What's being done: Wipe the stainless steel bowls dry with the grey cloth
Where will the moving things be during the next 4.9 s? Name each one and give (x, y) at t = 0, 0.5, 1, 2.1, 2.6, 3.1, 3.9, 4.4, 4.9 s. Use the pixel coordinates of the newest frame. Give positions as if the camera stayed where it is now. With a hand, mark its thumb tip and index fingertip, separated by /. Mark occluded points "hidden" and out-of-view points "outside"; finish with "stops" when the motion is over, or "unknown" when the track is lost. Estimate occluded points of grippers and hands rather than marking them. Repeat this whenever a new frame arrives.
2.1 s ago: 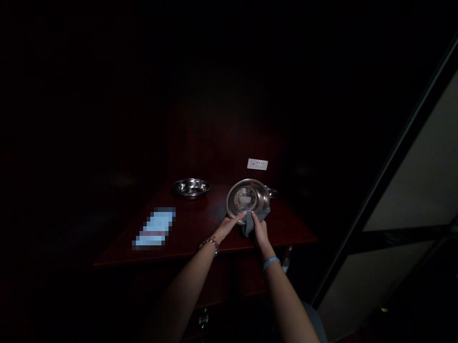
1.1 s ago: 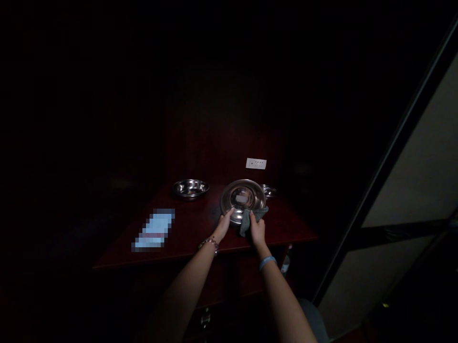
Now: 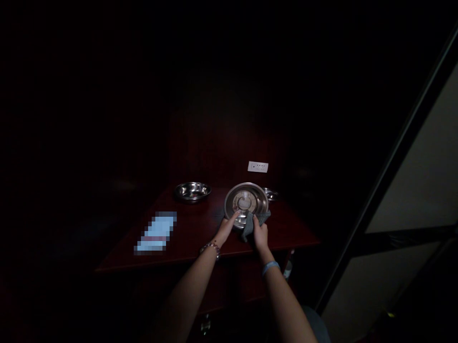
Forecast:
left hand: (240, 211)/(240, 209) (250, 219)/(250, 211) (250, 220)/(249, 212) (249, 220)/(247, 208) (249, 219)/(246, 207) (241, 213)/(239, 205) (237, 214)/(238, 212) stops

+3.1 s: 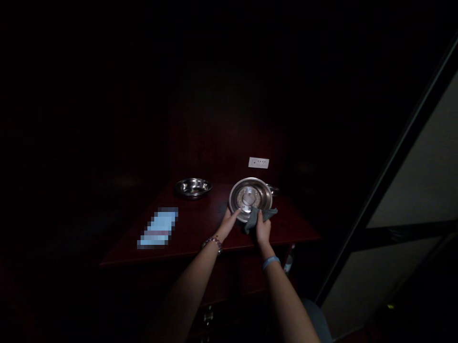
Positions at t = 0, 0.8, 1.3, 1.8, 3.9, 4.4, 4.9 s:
left hand: (242, 209)/(240, 201) (237, 210)/(239, 208) (235, 208)/(237, 211) (235, 208)/(238, 210) (233, 203)/(237, 206) (244, 210)/(243, 203) (239, 210)/(240, 207)

